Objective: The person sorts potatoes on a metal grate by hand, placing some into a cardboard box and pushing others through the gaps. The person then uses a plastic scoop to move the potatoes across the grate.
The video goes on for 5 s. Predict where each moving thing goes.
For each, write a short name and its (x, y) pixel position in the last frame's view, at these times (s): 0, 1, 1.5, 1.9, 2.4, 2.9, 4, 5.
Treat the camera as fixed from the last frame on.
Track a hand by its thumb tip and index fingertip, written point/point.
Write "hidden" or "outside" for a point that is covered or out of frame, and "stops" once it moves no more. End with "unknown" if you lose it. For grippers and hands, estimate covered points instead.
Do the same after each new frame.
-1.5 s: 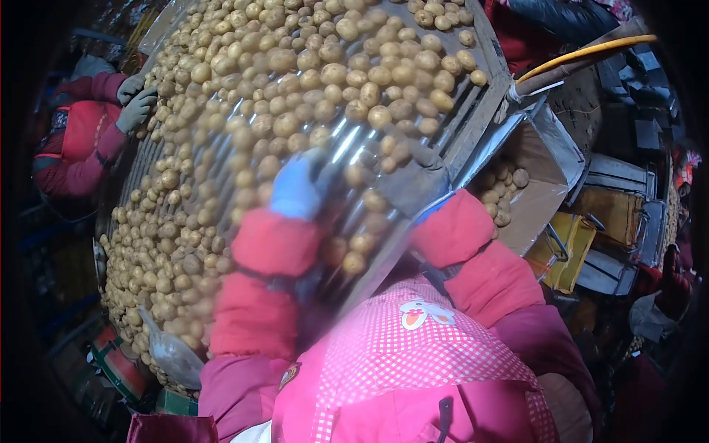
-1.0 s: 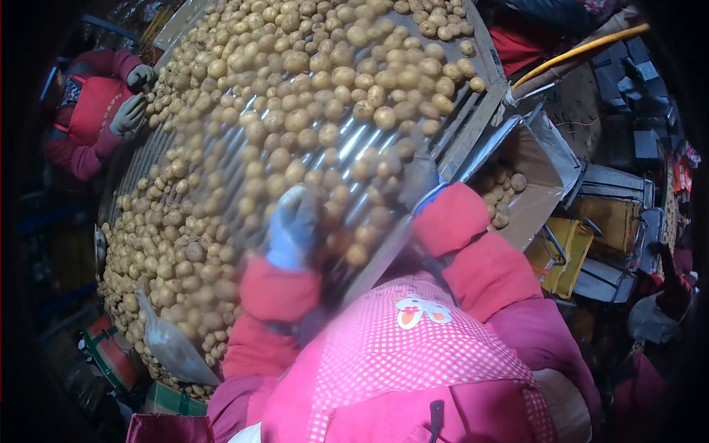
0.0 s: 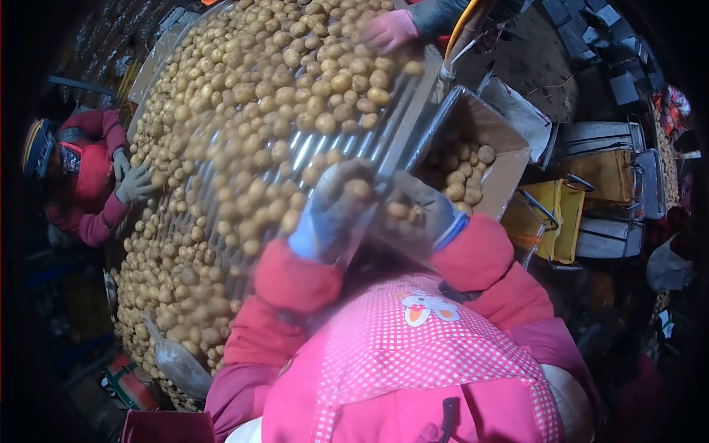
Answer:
pale oval potato: hidden hidden hidden hidden hidden (254, 162) (237, 141) (447, 153)
left hand: (361, 191)/(362, 162) (282, 237)/(254, 222) (297, 208)/(259, 187) (310, 238)/(304, 208) (270, 191)/(248, 175) (243, 235)/(223, 229) (241, 235)/(221, 228) (240, 230)/(227, 227)
right hand: (406, 170)/(377, 190) (512, 111)/(497, 108) (344, 156)/(341, 135) (347, 151)/(342, 135) (350, 148)/(346, 135) (261, 190)/(254, 186) (239, 147)/(239, 157) (464, 140)/(440, 152)

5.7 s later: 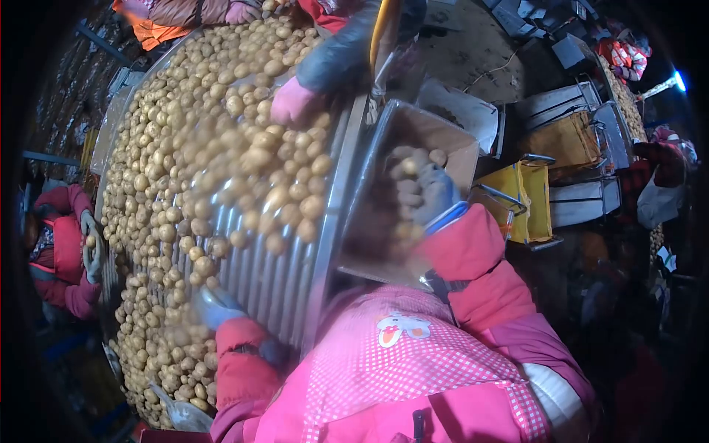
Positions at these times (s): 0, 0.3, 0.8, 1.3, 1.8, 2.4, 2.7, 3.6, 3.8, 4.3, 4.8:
left hand: (215, 284)/(205, 286) (212, 282)/(206, 290) (218, 291)/(206, 290) (218, 289)/(197, 288) (251, 262)/(226, 245) (166, 348)/(160, 357) (189, 292)/(180, 297) (262, 323)/(241, 309) (258, 333)/(251, 322) (229, 330)/(219, 320) (217, 318)/(216, 314)
right hand: (419, 152)/(397, 154) (454, 122)/(430, 124) (298, 203)/(292, 181) (280, 205)/(281, 196) (284, 205)/(282, 194) (292, 203)/(288, 189) (291, 204)/(286, 190) (273, 283)/(253, 281) (249, 249)/(240, 244) (231, 252)/(215, 247) (201, 258)/(197, 249)

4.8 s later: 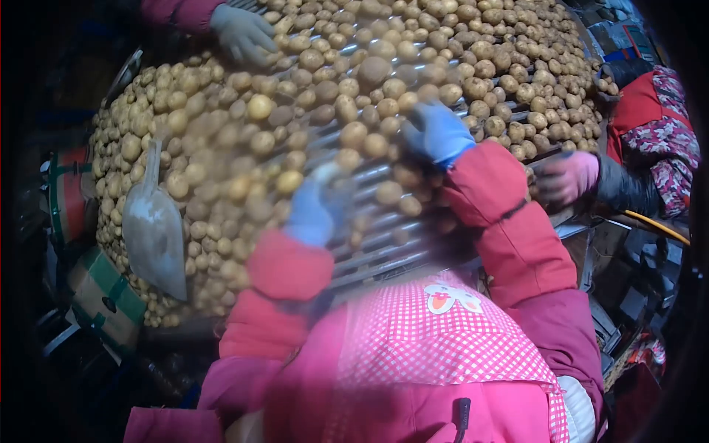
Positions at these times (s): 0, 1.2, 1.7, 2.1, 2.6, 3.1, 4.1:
round tan potato: hidden hidden hidden (442, 223) (530, 282) hidden hidden
handful of small potatoes: hidden hidden (364, 223) (366, 223) (395, 252) (406, 259) (323, 214)
left hand: (345, 183)/(347, 176) (374, 196)/(379, 177) (373, 219)/(369, 203) (340, 189)/(368, 199) (403, 223)/(394, 237) (412, 225)/(426, 233) (296, 191)/(319, 189)
right hand: (410, 125)/(411, 112) (422, 226)/(416, 220) (373, 244)/(375, 213) (446, 230)/(446, 198) (547, 278)/(526, 273) (578, 320)/(575, 304) (351, 117)/(344, 99)

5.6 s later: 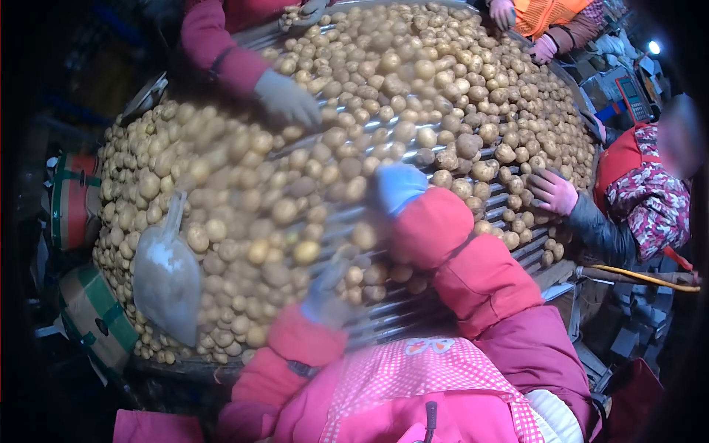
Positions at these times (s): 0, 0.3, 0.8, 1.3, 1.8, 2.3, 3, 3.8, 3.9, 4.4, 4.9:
handful of small potatoes: (359, 280) (355, 280) (329, 283) (328, 287) (320, 290) (312, 292) (301, 294) (299, 323) (295, 322) (300, 304) (297, 307)
left hand: (344, 250)/(364, 250) (324, 243)/(357, 246) (298, 261)/(327, 261) (301, 264)/(325, 263) (297, 270)/(317, 272) (288, 263)/(304, 261) (276, 279)/(293, 273) (268, 307)/(290, 298) (264, 305)/(287, 296) (273, 286)/(296, 281) (267, 291)/(293, 280)
right hand: (375, 184)/(380, 174) (361, 201)/(367, 195) (367, 192)/(355, 173) (330, 179)/(328, 161) (318, 188)/(315, 173) (301, 272)/(296, 260) (311, 221)/(297, 203) (290, 190)/(279, 170) (304, 182)/(296, 166) (310, 140)/(312, 123) (297, 148)/(297, 131)

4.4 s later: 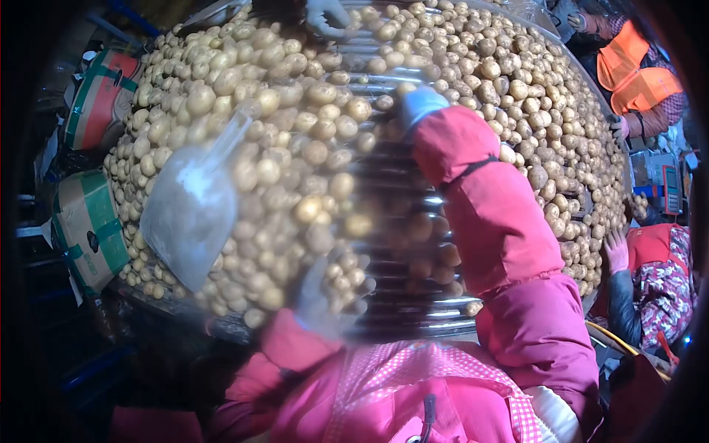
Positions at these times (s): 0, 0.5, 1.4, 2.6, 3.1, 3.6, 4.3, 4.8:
handful of small potatoes: (346, 281) (340, 283) (337, 293) (509, 340) (557, 360) hidden hidden hidden
left hand: (320, 253)/(348, 255) (311, 257)/(343, 253) (308, 270)/(338, 261) (515, 324)/(522, 332) (573, 345)/(574, 351) (589, 365)/(577, 366) (284, 284)/(253, 257) (434, 297)/(438, 266)
right hand: (399, 113)/(404, 98) (386, 117)/(389, 100) (398, 270)/(398, 257) (554, 356)/(544, 350) (559, 405)/(559, 395) (524, 421)/(531, 409) (510, 313)/(520, 305) (513, 316)/(519, 309)

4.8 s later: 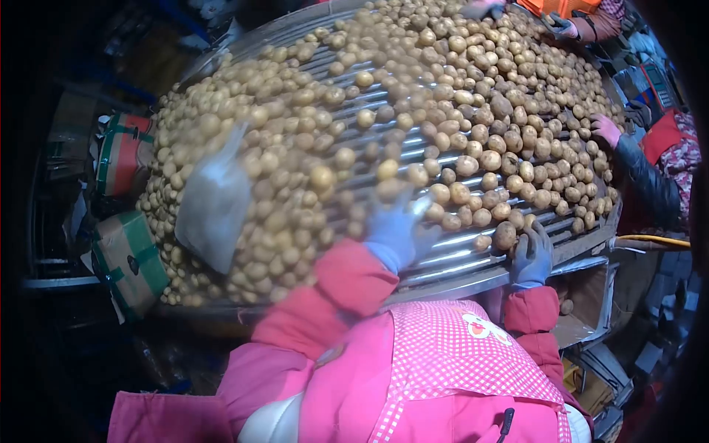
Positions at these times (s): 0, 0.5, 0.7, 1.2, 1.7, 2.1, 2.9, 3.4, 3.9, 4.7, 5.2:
left hand: (427, 227)/(420, 198) (389, 219)/(388, 199) (335, 181)/(332, 162) (311, 170)/(317, 158) (261, 245)/(281, 240) (305, 267)/(306, 259) (313, 194)/(311, 193) (337, 235)/(338, 221) (295, 215)/(292, 206) (347, 207)/(339, 187) (361, 183)/(374, 166)
right hand: (524, 239)/(527, 230) (521, 240)/(525, 230) (522, 236)/(525, 233) (523, 238)/(527, 229) (385, 222)/(371, 206) (399, 219)/(391, 212) (443, 236)/(438, 232) (443, 209)/(430, 187) (357, 219)/(343, 209) (402, 190)/(382, 198) (425, 180)/(398, 182)

